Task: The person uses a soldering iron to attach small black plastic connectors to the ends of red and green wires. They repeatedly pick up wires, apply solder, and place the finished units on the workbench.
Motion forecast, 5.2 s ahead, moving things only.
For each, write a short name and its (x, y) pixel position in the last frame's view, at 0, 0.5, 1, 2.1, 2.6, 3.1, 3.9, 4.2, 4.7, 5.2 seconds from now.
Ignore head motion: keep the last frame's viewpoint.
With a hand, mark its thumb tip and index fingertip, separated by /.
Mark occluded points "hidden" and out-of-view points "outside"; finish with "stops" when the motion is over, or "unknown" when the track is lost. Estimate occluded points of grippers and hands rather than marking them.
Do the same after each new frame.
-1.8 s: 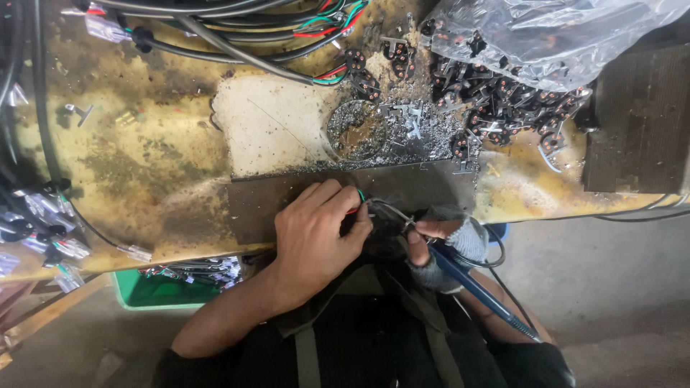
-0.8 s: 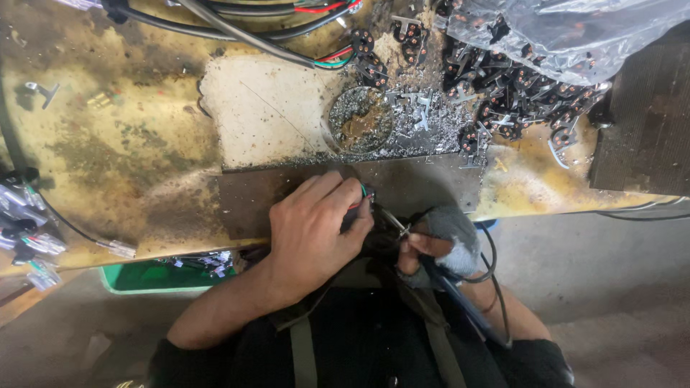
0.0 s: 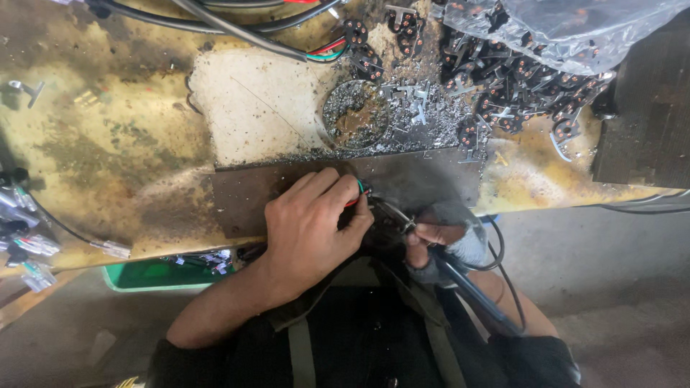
blue soldering iron: (451, 271) (487, 233) (439, 236) (426, 224) (421, 222) (456, 236) (463, 216) (466, 208) (406, 249) (454, 226)
black cable with red and green wires: (346, 211) (346, 213) (343, 214) (352, 217) (328, 226) outside stops
black cable with red and green wires: hidden hidden hidden hidden hidden hidden (321, 263) (337, 229) (141, 192) (351, 185)
left hand: (364, 198)/(350, 200) (363, 202)/(349, 202) (361, 203)/(345, 204) (362, 199)/(351, 198) (351, 213)/(330, 190) (7, 139)/outside (323, 274)/(308, 276) (379, 217)/(379, 205) (142, 220)/(204, 243) (340, 206)/(342, 229)
right hand: (413, 228)/(413, 243) (443, 210)/(456, 188) (416, 202)/(438, 197) (380, 197)/(418, 184) (380, 189)/(410, 184) (420, 192)/(448, 177) (408, 187)/(443, 171) (403, 190)/(448, 167) (357, 245)/(376, 223) (395, 212)/(427, 173)

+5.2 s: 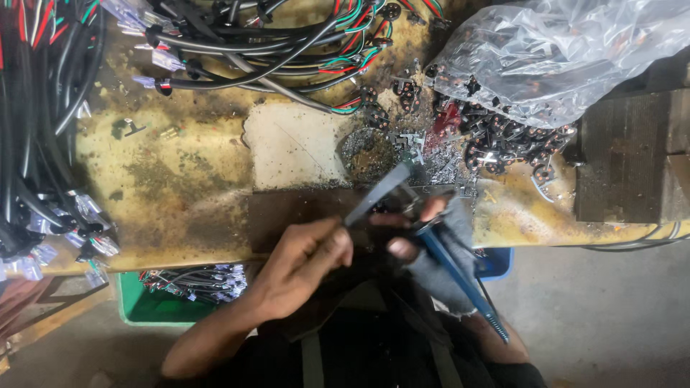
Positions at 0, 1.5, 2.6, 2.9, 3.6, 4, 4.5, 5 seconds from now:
blue soldering iron: (444, 257) (447, 256) (442, 263) (452, 256) (411, 249) (443, 277) (445, 293) (465, 307)
black cable with red and green wires: (356, 216) (355, 261) (338, 246) (356, 254) (345, 200) (349, 240) (352, 240) (357, 243)
left hand: (346, 231)/(347, 255) (370, 252)/(361, 254) (371, 224)/(363, 225) (392, 251)/(376, 235) (358, 186)/(349, 186) (375, 230)/(369, 224) (378, 232)/(368, 224) (379, 236)/(367, 227)
right hand: (393, 243)/(420, 211) (393, 242)/(421, 225) (389, 241)/(390, 231) (399, 235)/(438, 223) (376, 231)/(405, 215) (411, 246)/(432, 231) (418, 254)/(418, 262) (436, 266)/(431, 272)

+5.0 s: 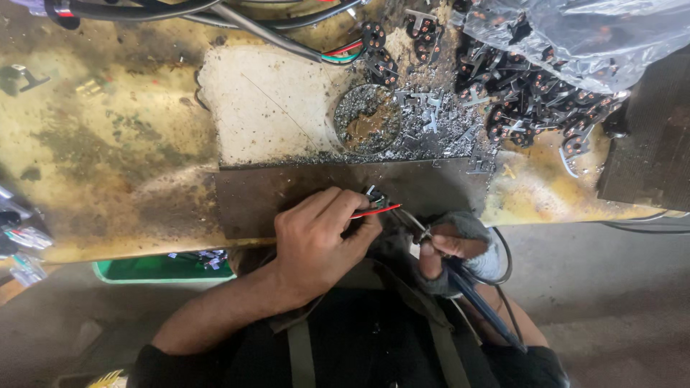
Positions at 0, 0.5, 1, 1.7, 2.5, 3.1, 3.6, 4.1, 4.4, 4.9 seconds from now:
blue soldering iron: (458, 278) (468, 293) (454, 295) (425, 243) (423, 234) (430, 237) (433, 227) (427, 229) (427, 233) (402, 238)
black cable with red and green wires: (349, 224) (355, 231) (357, 232) (348, 222) (354, 209) (342, 212) (330, 216) (322, 193) (334, 171) (333, 221)
small black plastic connector: (375, 196) (375, 196) (375, 196) (374, 193) (373, 189) (376, 182) (376, 196) (366, 173) (370, 159) (364, 196)
left hand: (376, 215)/(362, 207) (377, 219)/(364, 210) (377, 218)/(364, 212) (376, 214)/(356, 208) (373, 200)/(357, 200) (381, 211)/(375, 193) (368, 213)/(363, 202) (348, 165)/(340, 171) (355, 147)/(336, 156) (353, 199)/(342, 208)
right hand: (430, 235)/(425, 240) (438, 256)/(435, 269) (425, 268)/(425, 286) (382, 228)/(405, 216) (375, 215)/(407, 206) (394, 197)/(412, 198) (385, 198)/(425, 185) (370, 193)/(384, 194) (371, 201)/(397, 201) (373, 207)/(393, 195)

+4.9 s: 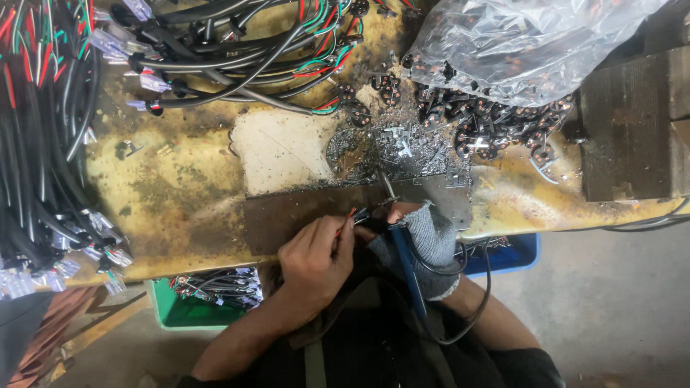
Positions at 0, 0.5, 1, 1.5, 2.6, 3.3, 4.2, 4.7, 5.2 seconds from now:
blue soldering iron: (405, 257) (401, 259) (400, 259) (416, 265) (465, 286) (476, 293) (453, 284) (462, 283) (452, 258)
left hand: (352, 219)/(343, 228) (365, 233)/(361, 230) (347, 225)/(341, 221) (352, 231)/(345, 227) (361, 232)/(349, 232) stops
right hand: (377, 231)/(391, 218) (372, 235)/(384, 219) (374, 234)/(372, 221) (381, 252)/(387, 237) (424, 245)/(431, 251) (432, 257)/(431, 269) (408, 257)/(412, 247) (425, 250)/(426, 250) (403, 255)/(413, 229)

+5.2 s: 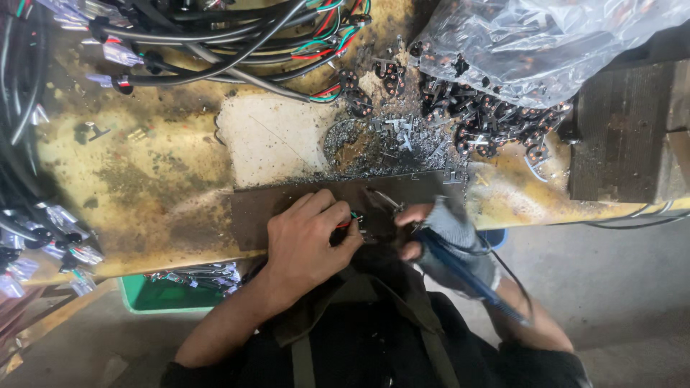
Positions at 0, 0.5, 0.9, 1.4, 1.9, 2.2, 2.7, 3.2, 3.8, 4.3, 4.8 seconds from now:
blue soldering iron: (444, 252) (466, 179) (455, 229) (423, 249) (429, 245) (413, 247) (469, 199) (449, 214) (456, 223) (420, 244) (432, 237)
black cable with red and green wires: (339, 233) (345, 226) (343, 229) (342, 232) (327, 228) (328, 229) (326, 226) (328, 223) (328, 225) (327, 225) (338, 223)
small black plastic connector: (358, 220) (361, 215) (359, 215) (358, 216) (342, 216) (342, 215) (342, 214) (343, 212) (343, 213) (343, 213) (351, 209)
small black plastic connector: hidden hidden hidden hidden hidden hidden hidden (415, 183) (432, 187) (391, 205) (395, 197)
left hand: (354, 224)/(342, 223) (358, 220)/(344, 218) (356, 220)/(343, 221) (355, 221)/(342, 223) (340, 220)/(326, 224) (341, 221)/(326, 224) (340, 219)/(326, 225) (341, 217)/(326, 222) (340, 216)/(327, 221) (340, 214)/(326, 223) (348, 212)/(335, 216)
right hand: (395, 247)/(407, 223) (449, 151)/(450, 143) (449, 185)/(440, 186) (428, 208)/(417, 193) (438, 216)/(419, 190) (413, 218)/(404, 193) (434, 191)/(462, 152) (414, 198)/(442, 170) (424, 187)/(465, 175) (409, 208)/(408, 205) (385, 199)/(429, 182)

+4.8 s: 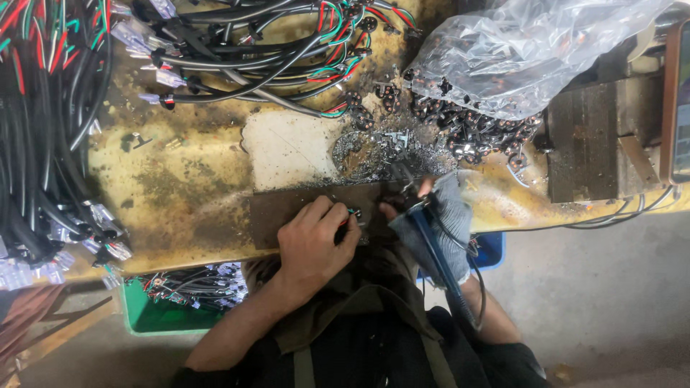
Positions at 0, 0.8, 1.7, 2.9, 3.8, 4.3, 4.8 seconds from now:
blue soldering iron: (429, 239) (420, 238) (424, 235) (427, 238) (416, 242) (418, 245) (434, 275)
black cable with red and green wires: (342, 232) hidden (291, 77) stops
black cable with red and green wires: hidden hidden (15, 179) (328, 235) (334, 194) (339, 204) (340, 228)
small black plastic connector: (395, 202) (380, 203) (372, 206) (372, 206) (371, 209) (373, 216) (373, 216)
left hand: (352, 218)/(341, 220) (316, 87)/outside (81, 205)/(39, 195) (358, 223)/(356, 216) (351, 178)/(340, 177) (359, 199)/(348, 195) (366, 219)/(359, 213)
right hand: (385, 206)/(424, 190) (379, 213)/(407, 203) (391, 215)/(410, 204) (375, 224)/(411, 207) (374, 229)/(402, 208) (380, 226)/(410, 203) (404, 243)/(412, 241)

